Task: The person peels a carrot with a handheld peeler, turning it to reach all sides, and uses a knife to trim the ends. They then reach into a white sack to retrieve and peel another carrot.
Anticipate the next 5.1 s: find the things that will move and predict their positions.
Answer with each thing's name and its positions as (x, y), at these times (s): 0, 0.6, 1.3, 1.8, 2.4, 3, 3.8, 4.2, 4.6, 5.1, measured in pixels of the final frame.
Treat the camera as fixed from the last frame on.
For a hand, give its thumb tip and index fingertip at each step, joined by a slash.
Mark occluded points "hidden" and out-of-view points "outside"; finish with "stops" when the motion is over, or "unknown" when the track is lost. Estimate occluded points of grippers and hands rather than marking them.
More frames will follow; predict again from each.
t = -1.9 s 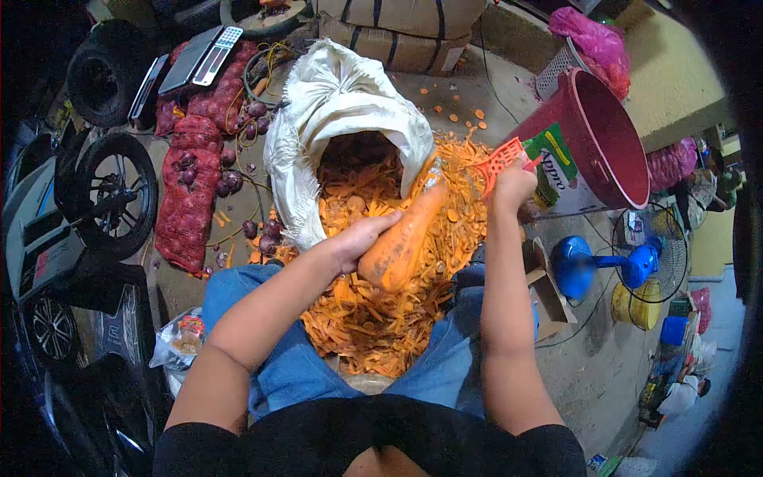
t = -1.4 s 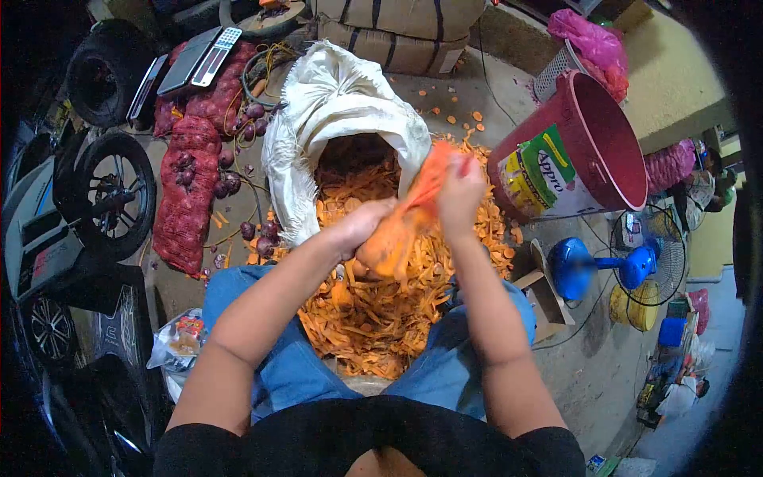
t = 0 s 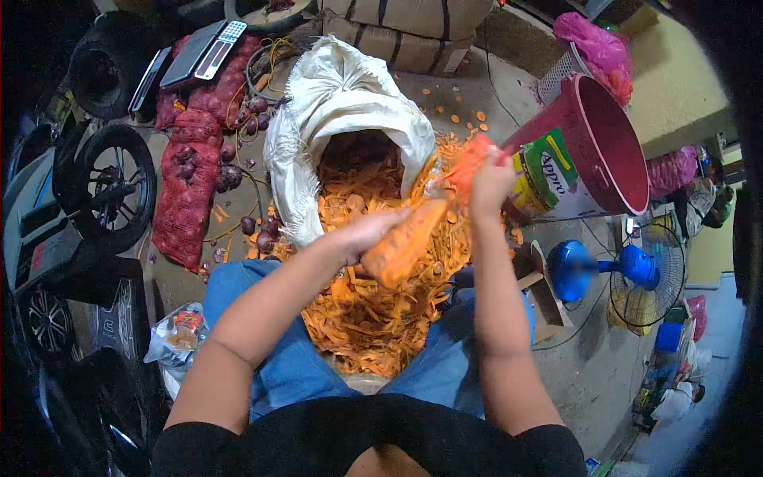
large carrot: (405, 242) (410, 246) (395, 216) (384, 222) (394, 239) (397, 241) (405, 254) (382, 228) (392, 226) (403, 236)
orange plastic grater-peeler: (466, 168) (471, 168) (500, 165) (406, 208) (497, 160) (425, 187) (496, 166) (400, 199) (466, 163) (484, 165)
small red-handled knife: (505, 155) (510, 157) (554, 164) (459, 172) (546, 155) (465, 167) (535, 163) (441, 168) (515, 151) (522, 159)
left hand: (408, 209)/(424, 226) (411, 212)/(423, 232) (397, 186)/(412, 199) (389, 188)/(411, 199) (397, 208)/(413, 226) (404, 200)/(417, 217) (411, 221)/(424, 234) (384, 184)/(405, 194) (397, 197)/(410, 214) (404, 207)/(416, 223)
right hand: (495, 144)/(486, 152) (498, 149)/(493, 158) (522, 151)/(513, 152) (430, 171)/(426, 178) (522, 146)/(509, 154) (451, 158)/(445, 170) (520, 153)/(511, 163) (424, 163)/(422, 170) (496, 140)/(484, 144) (510, 150)/(502, 160)

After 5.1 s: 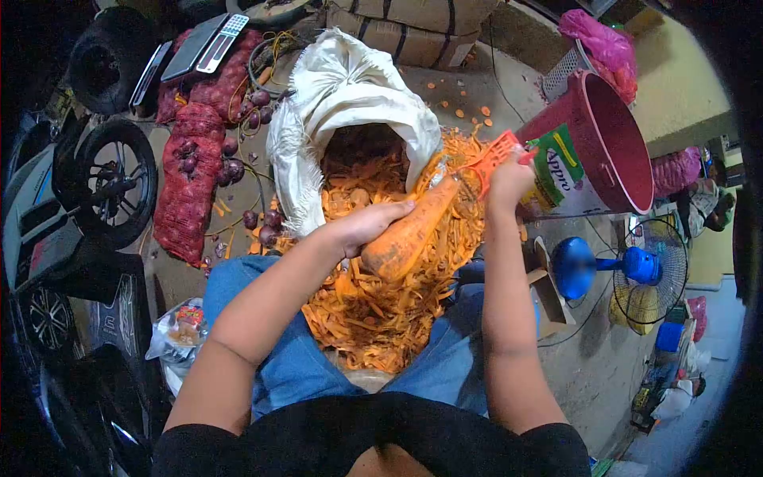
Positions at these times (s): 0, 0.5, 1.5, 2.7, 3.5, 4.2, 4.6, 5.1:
large carrot: (410, 231) (387, 224) (392, 225) (401, 216) (394, 205) (394, 223) (372, 225) (379, 196)
orange plastic grater-peeler: (492, 161) (409, 193) (416, 198) (465, 163) (426, 188) (442, 176) (474, 179) (424, 232)
small red-handled knife: (531, 155) (451, 169) (465, 161) (520, 147) (484, 155) (502, 153) (519, 158) (420, 190)
left hand: (412, 202)/(423, 218) (391, 177)/(410, 186) (404, 186)/(424, 197) (403, 192)/(420, 208) (392, 181)/(415, 194) (404, 211)/(409, 207) (391, 234)/(387, 210) (386, 214)/(372, 191)
right hand: (519, 146)/(511, 156) (435, 161)/(431, 171) (438, 161)/(432, 167) (493, 137)/(481, 144) (460, 154)/(451, 162) (479, 147)/(469, 153) (501, 150)/(496, 157) (433, 211)/(437, 203)

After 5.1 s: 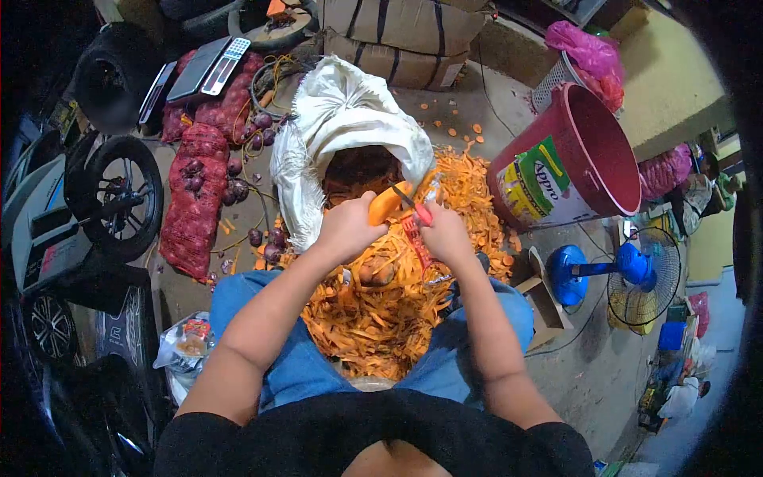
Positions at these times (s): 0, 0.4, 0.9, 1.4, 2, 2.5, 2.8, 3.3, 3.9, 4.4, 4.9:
large carrot: (377, 211) (382, 213) (371, 221) (380, 213) (376, 216) (383, 216) (386, 219) (381, 219) (380, 232) (387, 234) (392, 241)
orange plastic grater-peeler: (418, 242) (420, 237) (423, 225) (432, 188) (445, 178) (429, 188) (409, 205) (404, 204) (399, 211) (420, 198) (451, 181)
small red-handled knife: (414, 205) (420, 205) (439, 190) (478, 159) (484, 161) (479, 166) (452, 174) (455, 167) (445, 174) (469, 170) (495, 163)
left hand: (383, 226)/(371, 207) (388, 230)/(381, 208) (366, 181)/(386, 201) (372, 186)/(393, 193) (373, 186)/(390, 200) (377, 190)/(400, 198) (381, 191)/(403, 200) (383, 194)/(405, 206) (392, 199)/(410, 215) (396, 209)/(413, 226) (395, 213)/(411, 230)
right hand: (425, 223)/(429, 216) (416, 216)/(422, 217) (423, 200)/(425, 205) (453, 158)/(444, 164) (466, 154)/(457, 161) (454, 161)/(442, 171) (431, 172)/(425, 181) (430, 168)/(424, 173) (421, 176)/(415, 186) (444, 167)/(440, 177) (472, 159)/(466, 163)

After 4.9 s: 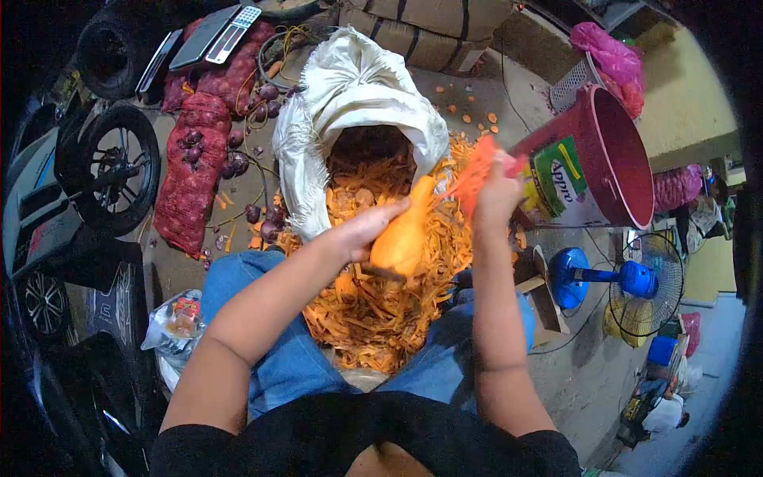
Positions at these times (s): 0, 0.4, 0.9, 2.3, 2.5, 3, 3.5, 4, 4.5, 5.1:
large carrot: (403, 234) (412, 252) (408, 244) (415, 245) (393, 228) (404, 224) (414, 243) (421, 259) (380, 201) (379, 180)
orange plastic grater-peeler: (473, 174) (490, 175) (459, 178) (503, 170) (421, 205) (465, 179) (502, 171) (507, 172) (444, 203) (431, 225)
small red-handled knife: (523, 161) (528, 171) (500, 162) (547, 168) (474, 174) (519, 164) (549, 168) (547, 170) (464, 172) (446, 187)
left hand: (409, 203)/(424, 223) (419, 218)/(430, 238) (418, 213)/(431, 226) (419, 213)/(432, 229) (410, 196)/(429, 214) (406, 198)/(421, 215) (416, 218)/(430, 234) (427, 232)/(437, 246) (396, 213)/(394, 191) (388, 197)/(380, 177)
right hand: (500, 153)/(491, 157) (519, 160)/(507, 165) (487, 156)/(482, 161) (528, 161)/(516, 168) (455, 169)/(447, 180) (493, 155)/(484, 161) (527, 159)/(516, 165) (534, 160)/(523, 168) (458, 172)/(460, 174) (434, 195)/(437, 195)

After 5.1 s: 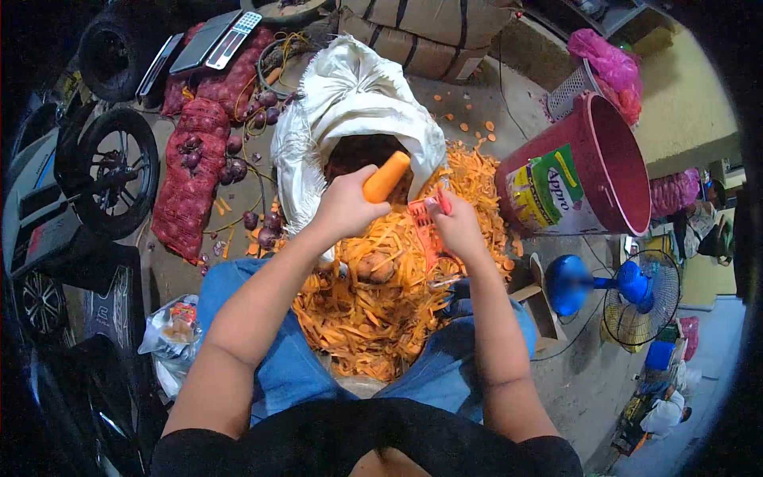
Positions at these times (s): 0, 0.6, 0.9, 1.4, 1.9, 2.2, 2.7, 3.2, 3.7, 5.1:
large carrot: (376, 190) (401, 194) (396, 206) (390, 183) (395, 185) (398, 191) (404, 198) (415, 218) (386, 197) (394, 209)
orange plastic grater-peeler: (427, 235) (412, 240) (430, 234) (421, 235) (423, 238) (424, 238) (427, 241) (407, 264) (431, 225) (432, 235)
small red-handled knife: (442, 197) (452, 177) (451, 170) (425, 190) (428, 193) (433, 198) (440, 200) (445, 188) (451, 176) (422, 191)
left hand: (384, 207)/(376, 187) (374, 177)/(390, 165) (386, 231)/(388, 201) (386, 209)/(380, 180) (389, 210)/(384, 179) (389, 216)/(394, 180) (393, 222)/(399, 186) (412, 259)/(421, 210) (369, 169)/(402, 184) (401, 224)/(407, 221)
right hand: (430, 205)/(433, 205) (427, 189)/(410, 187) (429, 188)/(423, 184) (426, 210)/(431, 208) (431, 214)/(435, 212) (430, 209)/(437, 212) (434, 216)/(429, 209) (385, 227)/(388, 206) (432, 196)/(431, 203) (436, 199)/(446, 199)

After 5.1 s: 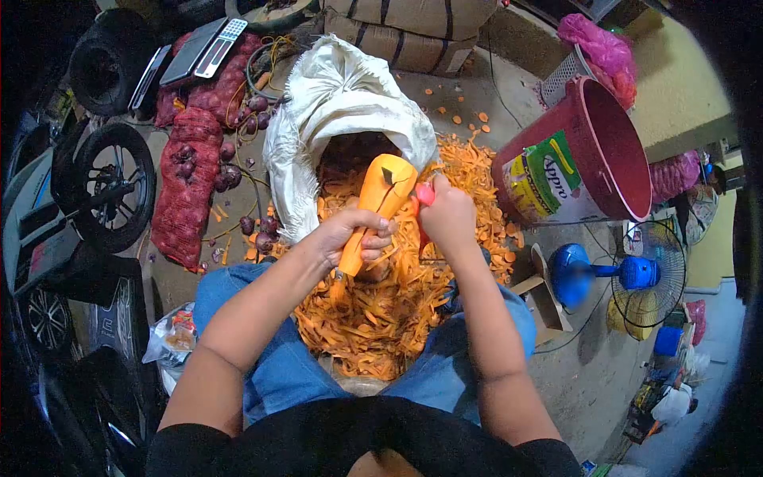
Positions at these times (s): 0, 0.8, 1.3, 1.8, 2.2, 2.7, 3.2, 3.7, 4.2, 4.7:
large carrot: (377, 206) (350, 212) (353, 198) (349, 181) (351, 168) (394, 223) (368, 194) (373, 190) (377, 196) (392, 238)
orange plastic grater-peeler: (422, 231) (422, 211) (425, 239) (399, 258) (384, 244) (436, 211) (425, 216) (409, 250) (410, 243) (443, 210)
small red-handled knife: (409, 186) (434, 161) (442, 197) (382, 230) (408, 198) (473, 160) (442, 186) (389, 218) (391, 218) (460, 184)
left hand: (385, 222)/(392, 219) (351, 224)/(368, 224) (335, 164)/(376, 182) (331, 149)/(365, 162) (361, 181)/(362, 139) (379, 202)/(404, 213) (361, 172)/(390, 189) (360, 166)/(394, 182) (362, 173)/(395, 189) (380, 215)/(406, 240)
right hand: (424, 194)/(434, 193) (431, 187)/(433, 187) (431, 209)/(436, 216) (404, 234)/(405, 223) (389, 209)/(376, 205) (450, 169)/(438, 174) (436, 189)/(444, 188) (411, 227)/(421, 219) (412, 220)/(421, 212) (464, 189)/(471, 192)

